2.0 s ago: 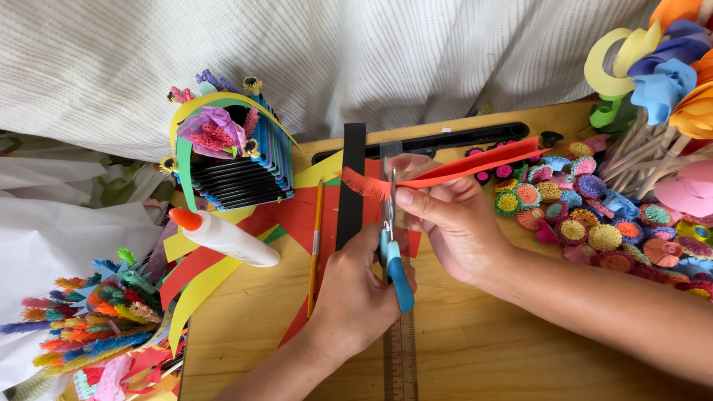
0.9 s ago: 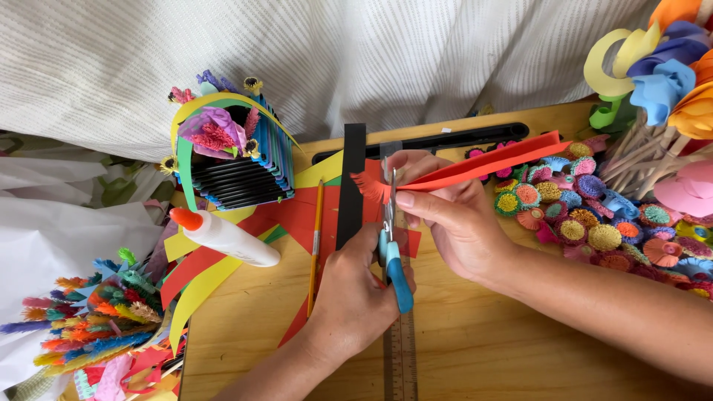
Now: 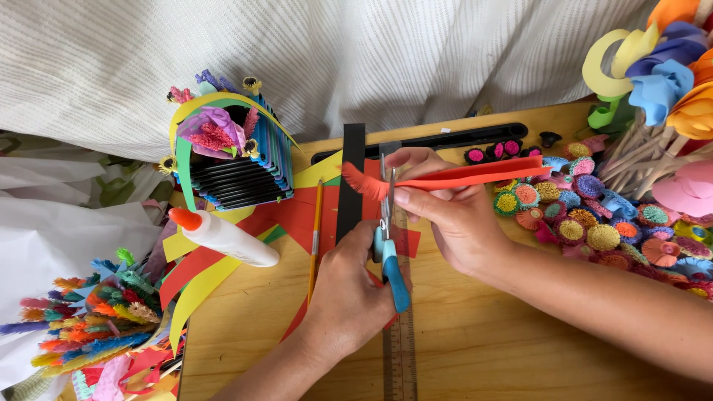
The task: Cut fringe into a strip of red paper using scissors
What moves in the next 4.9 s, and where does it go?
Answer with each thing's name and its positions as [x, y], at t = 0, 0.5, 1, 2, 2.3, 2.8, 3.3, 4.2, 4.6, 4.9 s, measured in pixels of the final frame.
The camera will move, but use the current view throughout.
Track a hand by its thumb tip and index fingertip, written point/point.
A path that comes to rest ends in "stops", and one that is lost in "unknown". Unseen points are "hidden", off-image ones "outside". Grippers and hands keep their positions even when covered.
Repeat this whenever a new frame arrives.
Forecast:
left hand: [397, 264]/[385, 261] [404, 273]/[403, 248] [401, 265]/[384, 267] [399, 263]/[381, 269] [405, 264]/[395, 262] [401, 265]/[384, 267] [400, 265]/[382, 267] [400, 261]/[382, 267] [403, 263]/[391, 264] [403, 267]/[402, 250]

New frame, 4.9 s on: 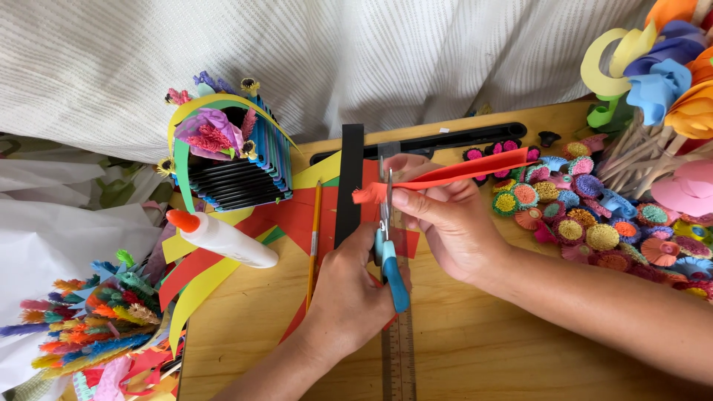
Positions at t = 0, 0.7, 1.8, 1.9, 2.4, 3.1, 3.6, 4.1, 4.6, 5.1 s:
left hand: [401, 268]/[399, 251] [400, 263]/[394, 263] [398, 267]/[400, 250] [402, 269]/[400, 256] [399, 265]/[392, 265] [402, 269]/[405, 244] [404, 271]/[402, 252] [401, 266]/[398, 257] [396, 263]/[378, 270] [392, 264]/[381, 265]

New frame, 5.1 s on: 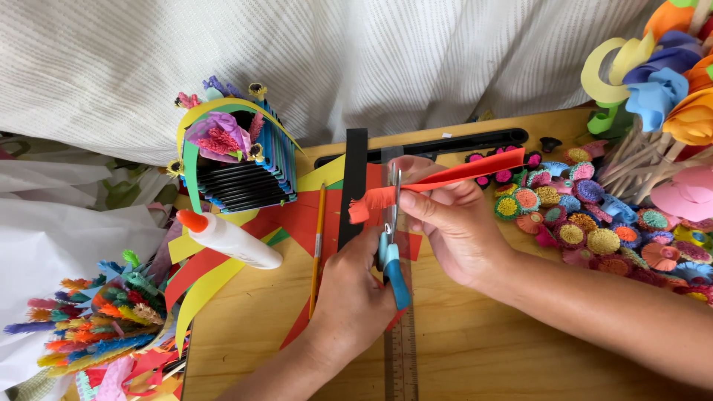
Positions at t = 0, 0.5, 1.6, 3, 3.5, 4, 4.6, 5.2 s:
left hand: [396, 265]/[385, 267] [403, 267]/[405, 251] [399, 279]/[379, 273] [396, 270]/[386, 265] [402, 279]/[404, 252] [404, 278]/[396, 265] [404, 277]/[399, 263] [400, 270]/[390, 267]

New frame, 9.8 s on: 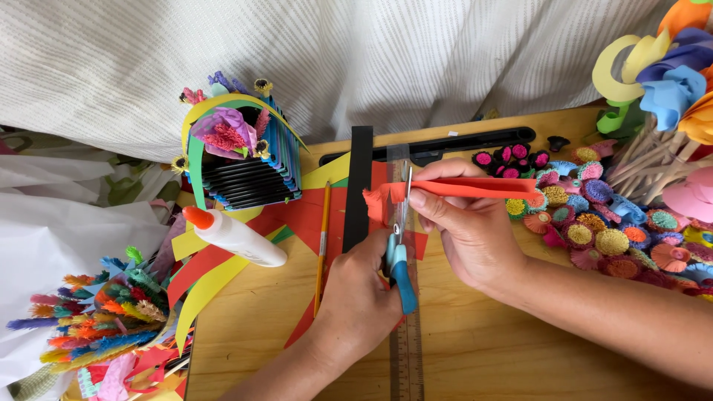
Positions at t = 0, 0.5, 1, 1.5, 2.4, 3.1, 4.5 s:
left hand: [409, 265]/[390, 272] [407, 267]/[389, 273] [410, 270]/[402, 266] [414, 277]/[414, 249] [414, 277]/[413, 255] [409, 261]/[387, 274] [412, 272]/[404, 259]

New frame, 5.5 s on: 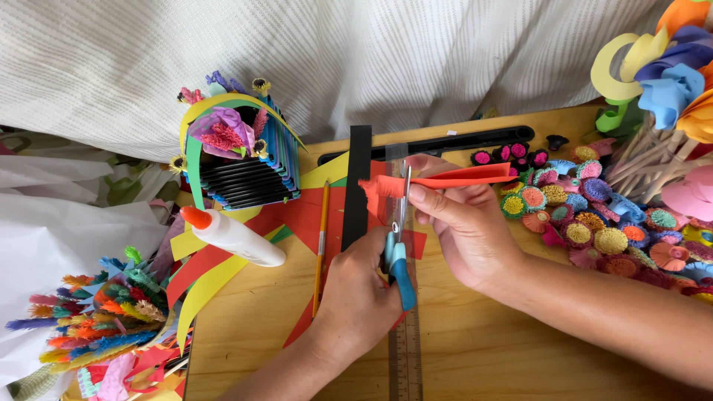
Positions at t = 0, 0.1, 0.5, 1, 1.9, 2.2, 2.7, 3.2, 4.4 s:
left hand: [405, 264]/[385, 272] [411, 273]/[406, 256] [411, 272]/[395, 268] [412, 274]/[410, 253] [414, 277]/[414, 257] [404, 267]/[390, 272] [404, 267]/[393, 267] [413, 276]/[403, 264] [412, 278]/[410, 257]

